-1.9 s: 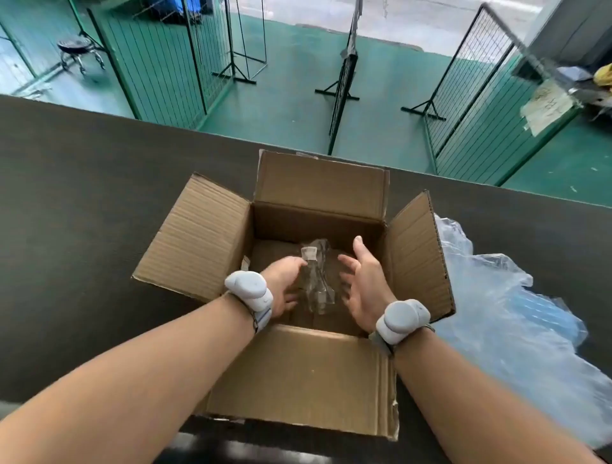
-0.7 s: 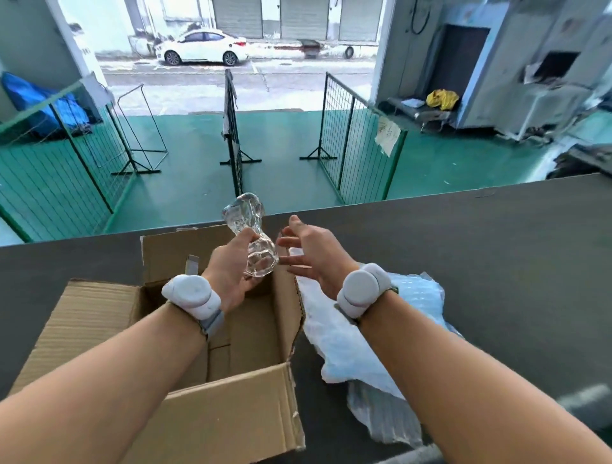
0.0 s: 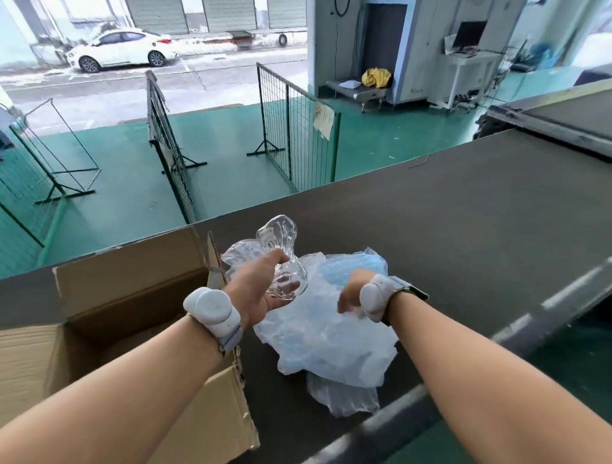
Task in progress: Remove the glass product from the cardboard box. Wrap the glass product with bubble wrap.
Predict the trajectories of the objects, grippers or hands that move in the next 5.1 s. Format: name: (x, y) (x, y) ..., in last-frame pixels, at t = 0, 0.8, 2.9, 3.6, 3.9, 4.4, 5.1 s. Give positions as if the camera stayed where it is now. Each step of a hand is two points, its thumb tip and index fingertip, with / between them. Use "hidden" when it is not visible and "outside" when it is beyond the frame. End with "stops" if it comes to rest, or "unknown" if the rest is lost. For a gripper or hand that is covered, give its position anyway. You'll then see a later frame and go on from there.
translucent plastic wrap: (323, 325) (297, 318) (282, 286) (257, 321) (285, 296) (254, 295) (292, 255)
left hand: (290, 260)/(287, 261) (282, 263)/(300, 265) (208, 167)/(215, 165) (301, 236)/(279, 217) (292, 187)/(295, 209) (291, 183)/(316, 205) (283, 192)/(290, 206)
right hand: (350, 311)/(351, 312) (282, 258)/(265, 226) (378, 169)/(370, 181) (316, 140)/(342, 151) (308, 167)/(308, 202) (246, 211)/(298, 184) (314, 264)/(292, 205)

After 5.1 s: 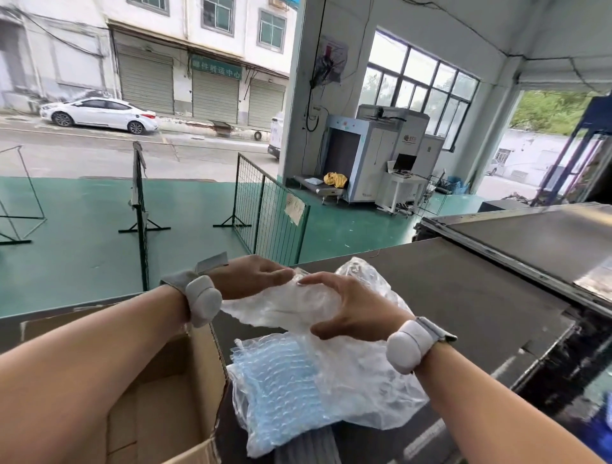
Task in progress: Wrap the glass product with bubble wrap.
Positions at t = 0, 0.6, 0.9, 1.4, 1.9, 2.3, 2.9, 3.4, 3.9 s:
translucent plastic wrap: (320, 316) (320, 304) (313, 289) (323, 279) (304, 295) (319, 311) (290, 353) (253, 415) (245, 439)
left hand: (295, 272)/(293, 282) (280, 268)/(293, 272) (299, 259)/(294, 257) (317, 274)/(314, 261) (282, 257)/(304, 283) (307, 299)/(311, 303) (280, 328)/(273, 323) (235, 391)/(215, 388) (244, 395)/(236, 393)
right hand: (315, 329)/(300, 282) (318, 257)/(322, 269) (331, 237)/(307, 265) (340, 242)/(299, 259) (319, 264)/(312, 273) (325, 282)/(326, 293) (292, 327)/(285, 337) (259, 360)/(239, 388) (263, 360)/(241, 393)

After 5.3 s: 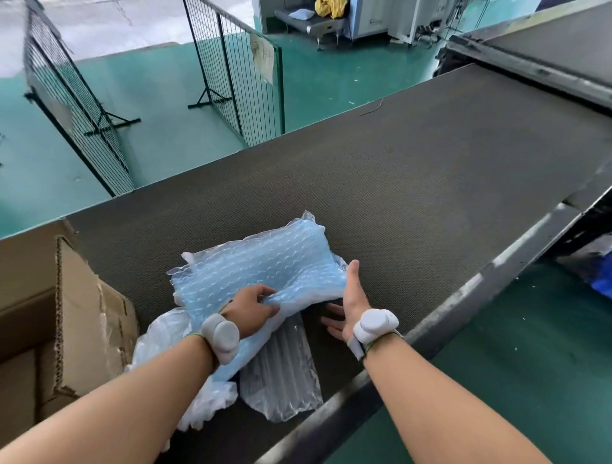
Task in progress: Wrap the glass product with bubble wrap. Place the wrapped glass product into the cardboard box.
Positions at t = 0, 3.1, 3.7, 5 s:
white cushioning sheet: (306, 300) outside outside outside
blue bubble wrap sheet: (258, 273) (274, 287) stops
left hand: (277, 309)/(275, 299) outside outside outside
right hand: (353, 260)/(330, 281) outside (34, 371)/(73, 371) (19, 330)/(1, 365)

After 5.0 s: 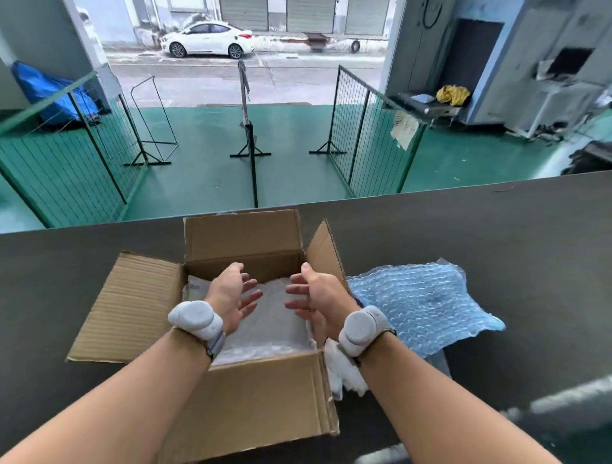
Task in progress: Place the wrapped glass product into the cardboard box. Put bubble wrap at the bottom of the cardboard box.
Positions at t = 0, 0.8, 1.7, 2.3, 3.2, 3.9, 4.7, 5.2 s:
blue bubble wrap sheet: (421, 304) (421, 304) (427, 295) (429, 193) (223, 252) (239, 293) (251, 315) (246, 314)
left hand: (243, 264)/(254, 275) (442, 288)/(446, 289) (411, 311)/(415, 315) (401, 221)/(390, 228) (176, 289)/(178, 271) (212, 276)/(196, 263) (216, 285)/(214, 307) (343, 208)/(352, 225)
right hand: (305, 265)/(290, 282) (511, 292)/(500, 300) (448, 309)/(444, 310) (451, 201)/(432, 197) (273, 230)/(285, 234) (262, 267)/(270, 252) (284, 271)/(283, 294) (414, 212)/(387, 236)

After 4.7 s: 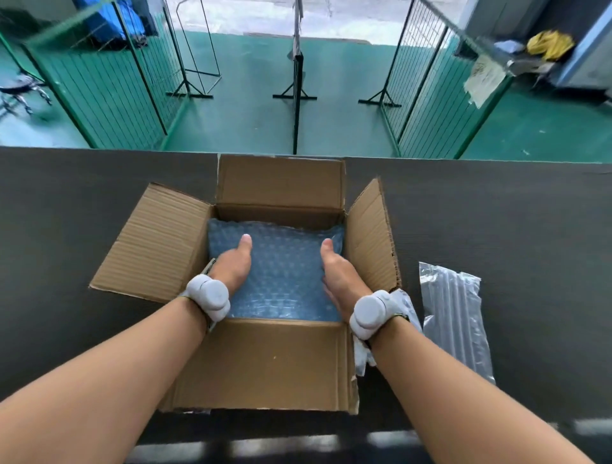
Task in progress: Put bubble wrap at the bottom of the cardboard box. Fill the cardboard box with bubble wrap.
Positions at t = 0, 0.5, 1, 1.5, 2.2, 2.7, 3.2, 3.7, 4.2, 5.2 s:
translucent plastic wrap: (365, 352) (365, 352) (365, 352) (383, 332) (395, 340) (445, 295) (471, 235) (359, 195) (259, 183) (258, 271)
blue bubble wrap sheet: (280, 273) (295, 273) stops
left hand: (246, 234)/(241, 255) (409, 166)/(417, 189) (462, 252)/(442, 262) (407, 295)/(374, 285) (438, 317)/(408, 319) (484, 262)/(453, 273) (481, 188)/(478, 200) (364, 137)/(341, 109) (179, 90)/(230, 106) (243, 247)/(253, 245)
right hand: (323, 231)/(316, 255) (509, 184)/(461, 209) (563, 256)/(524, 278) (458, 294)/(422, 315) (420, 316)/(402, 329) (484, 265)/(452, 278) (494, 217)/(478, 217) (365, 147)/(356, 170) (254, 127)/(251, 153) (249, 246)/(263, 260)

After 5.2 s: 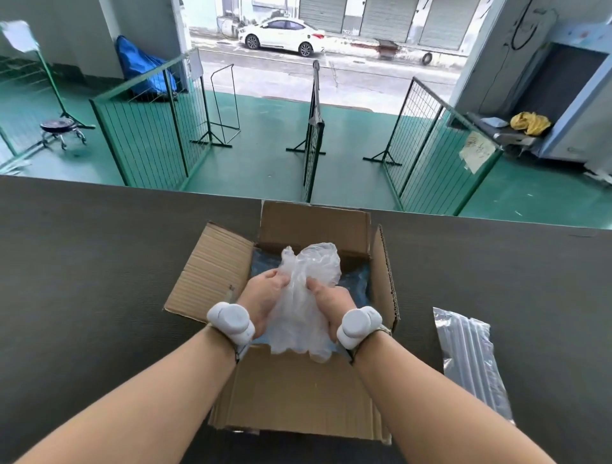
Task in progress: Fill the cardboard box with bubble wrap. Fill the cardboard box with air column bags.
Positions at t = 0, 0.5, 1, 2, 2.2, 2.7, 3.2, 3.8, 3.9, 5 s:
clear air column bag: (472, 365) (472, 365) (472, 365) (472, 365) (472, 365) (485, 363) (467, 258) (325, 210) (308, 217) (299, 298)
left hand: (292, 279)/(298, 279) (303, 312)/(294, 289) (341, 249)/(339, 259) (491, 354)/(497, 361) (482, 368)/(486, 373) (504, 348)/(490, 354) (483, 255)/(478, 257) (329, 200)/(327, 204) (311, 210)/(310, 215) (271, 273)/(274, 285)

